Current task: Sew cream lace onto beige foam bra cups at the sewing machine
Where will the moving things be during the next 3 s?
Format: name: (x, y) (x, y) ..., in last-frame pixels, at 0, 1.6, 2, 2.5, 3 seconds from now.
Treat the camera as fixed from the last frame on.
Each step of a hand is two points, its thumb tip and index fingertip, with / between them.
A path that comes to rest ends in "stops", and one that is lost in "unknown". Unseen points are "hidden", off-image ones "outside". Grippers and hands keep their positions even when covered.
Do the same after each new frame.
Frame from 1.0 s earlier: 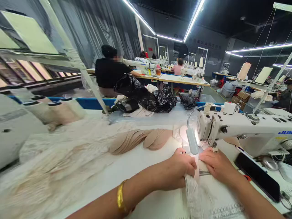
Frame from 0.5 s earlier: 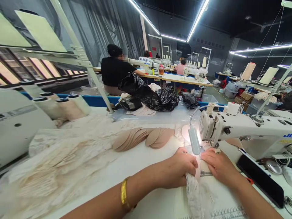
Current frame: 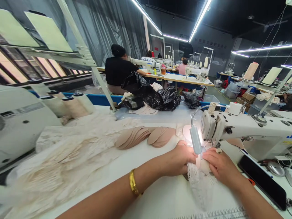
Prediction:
beige foam bra cup with cream lace attached: (198, 169) (201, 161) (199, 163) (198, 161) (197, 159)
left hand: (186, 165)/(190, 171) (192, 164)/(192, 165) (197, 181)/(196, 176) (185, 165)/(190, 166) (184, 161)/(188, 166)
right hand: (212, 161)/(201, 160) (214, 158)/(207, 155) (207, 168)/(197, 166) (210, 165)/(201, 162) (209, 159)/(201, 149)

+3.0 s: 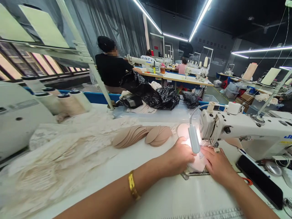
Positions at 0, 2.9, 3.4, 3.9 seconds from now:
beige foam bra cup with cream lace attached: (195, 158) (183, 141) (181, 144) (181, 149)
right hand: (207, 158)/(199, 149) (204, 161)/(199, 160) stops

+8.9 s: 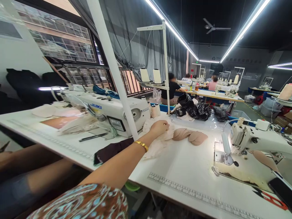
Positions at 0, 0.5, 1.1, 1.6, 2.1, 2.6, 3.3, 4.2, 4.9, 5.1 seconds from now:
sheer cream lace piece: hidden hidden (191, 186) (200, 197) (202, 199) (206, 174) (213, 173) (206, 177) (205, 179) (207, 182)
patterned cream lace piece: hidden hidden (186, 194) (198, 207) (199, 207) (191, 177) (179, 136) stops
beige foam bra cup: hidden hidden hidden hidden hidden hidden (200, 137) (200, 136) (205, 158) (208, 173)
orange-handled thread snips: (268, 197) (268, 197) (251, 182) (221, 173) (221, 173) (260, 179) stops

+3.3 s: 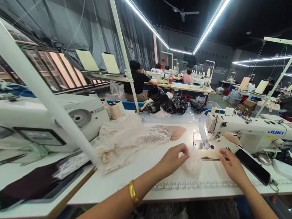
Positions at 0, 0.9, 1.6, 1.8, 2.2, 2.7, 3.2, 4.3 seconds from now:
sheer cream lace piece: (193, 163) (187, 168) (186, 170) (188, 172) (192, 165) (198, 156) (199, 154) (195, 144)
beige foam bra cup: (178, 132) (178, 131) (185, 151) (188, 165) (194, 159) (198, 153) (200, 151) (196, 143)
left hand: (188, 155)/(187, 157) (181, 130)/(178, 131) (184, 142)/(183, 144) (190, 157)/(190, 158) (191, 158)/(191, 156) (188, 157)/(191, 160) (193, 155)/(193, 159) (200, 153)/(198, 153)
right hand: (217, 154)/(216, 152) (196, 151)/(199, 156) (202, 146)/(199, 153) (200, 151)/(198, 156) (202, 156)/(201, 159) (204, 154)/(199, 158) (208, 155)/(205, 161) (207, 154)/(202, 154)

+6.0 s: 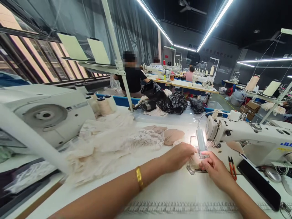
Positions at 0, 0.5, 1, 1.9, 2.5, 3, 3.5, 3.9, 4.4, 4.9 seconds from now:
sheer cream lace piece: (196, 159) (178, 178) (193, 183) (194, 181) (185, 177) (199, 195) (205, 185) (206, 185) (203, 180) (202, 173)
beige foam bra cup: (196, 159) (185, 187) (193, 208) (198, 201) (192, 186) (199, 176) (203, 170) (203, 170) (202, 167) (201, 164)
right hand: (202, 161)/(199, 157) (196, 192)/(194, 177) (201, 197)/(207, 169) (208, 190)/(210, 173) (199, 209)/(203, 174) (203, 162)/(201, 168) (209, 162)/(201, 164) (211, 162)/(202, 164) (212, 162)/(203, 161) (213, 164)/(207, 168)

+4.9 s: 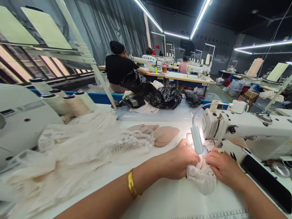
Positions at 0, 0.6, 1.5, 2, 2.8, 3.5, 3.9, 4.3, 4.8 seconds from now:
sheer cream lace piece: (202, 174) (200, 164) (202, 153) (199, 152) (203, 155) stops
beige foam bra cup: (200, 163) (198, 158) (195, 166) (197, 159) (199, 159) (197, 156) stops
right hand: (213, 162)/(208, 167) (216, 152)/(209, 152) (213, 155)/(209, 159) (205, 161)/(202, 158) unknown

